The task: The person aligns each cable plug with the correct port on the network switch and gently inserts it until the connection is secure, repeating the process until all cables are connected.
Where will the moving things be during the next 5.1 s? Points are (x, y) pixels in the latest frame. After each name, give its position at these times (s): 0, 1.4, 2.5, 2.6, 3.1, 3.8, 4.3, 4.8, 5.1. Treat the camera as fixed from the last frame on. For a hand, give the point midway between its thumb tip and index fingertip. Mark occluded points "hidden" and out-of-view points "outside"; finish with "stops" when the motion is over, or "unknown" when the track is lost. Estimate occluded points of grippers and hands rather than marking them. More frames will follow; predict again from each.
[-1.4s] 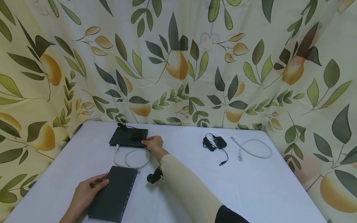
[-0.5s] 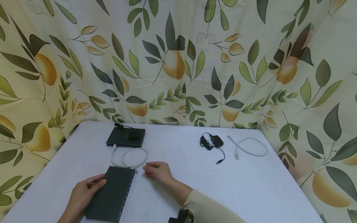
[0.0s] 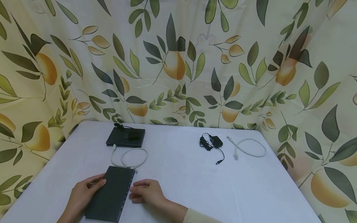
black network switch: (111, 193) (122, 195) (154, 193) (156, 193) (167, 192) (171, 183) (174, 169) (174, 158) (175, 153)
left hand: (113, 177) (121, 180) (151, 181) (153, 181) (163, 180) (168, 173) (171, 160) (172, 150) (172, 146)
right hand: (138, 186) (145, 188) (175, 186) (177, 186) (186, 185) (191, 177) (192, 164) (192, 154) (192, 150)

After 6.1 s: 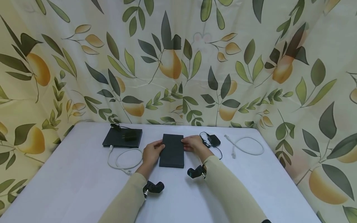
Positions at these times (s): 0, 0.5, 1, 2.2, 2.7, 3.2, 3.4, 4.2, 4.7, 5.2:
left hand: (169, 142) (168, 151) (168, 153) (166, 150) (163, 159) (164, 159) (163, 158) (164, 146) (165, 143) (163, 150)
right hand: (189, 140) (189, 140) (189, 140) (187, 137) (187, 136) (188, 137) (190, 138) (198, 147) (198, 152) (198, 152)

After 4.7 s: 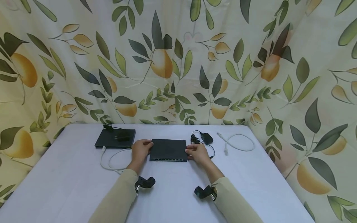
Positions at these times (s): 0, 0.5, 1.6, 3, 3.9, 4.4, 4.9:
left hand: (159, 142) (157, 149) (160, 141) stops
right hand: (192, 150) (191, 150) (192, 143) (215, 156) (211, 157) (206, 158) (202, 158)

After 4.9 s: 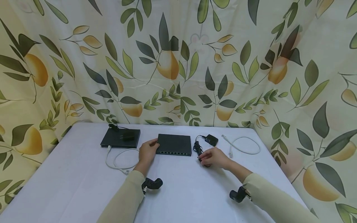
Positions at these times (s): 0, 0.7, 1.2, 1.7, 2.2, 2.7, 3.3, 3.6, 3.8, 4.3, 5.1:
right hand: (206, 160) (202, 160) (199, 160) (197, 159) stops

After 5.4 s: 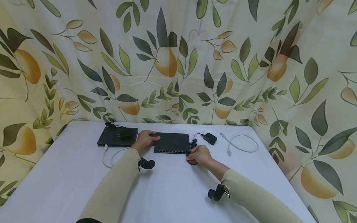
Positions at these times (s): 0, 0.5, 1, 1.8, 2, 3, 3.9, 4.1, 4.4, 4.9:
white ethernet cable: (240, 144) (240, 144) (240, 144) (240, 144) (240, 144) (239, 143) (239, 149) (239, 152) (238, 157) (235, 165)
right hand: (194, 156) (195, 156) (195, 155) (223, 133) (229, 133) (232, 140) (233, 146) (231, 149) (230, 153) (226, 159)

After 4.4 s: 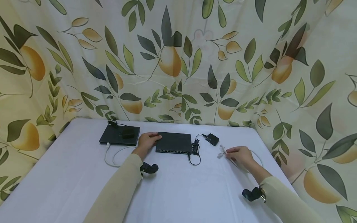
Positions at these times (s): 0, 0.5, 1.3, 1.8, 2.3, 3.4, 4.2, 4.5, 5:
white ethernet cable: (242, 159) (239, 167) (233, 175) (231, 177) (230, 178) (226, 181) (217, 182) (211, 180) (205, 178)
right hand: (232, 154) (228, 160) (221, 165) (217, 162) (216, 164) (204, 168) (196, 167) (191, 167) (184, 165)

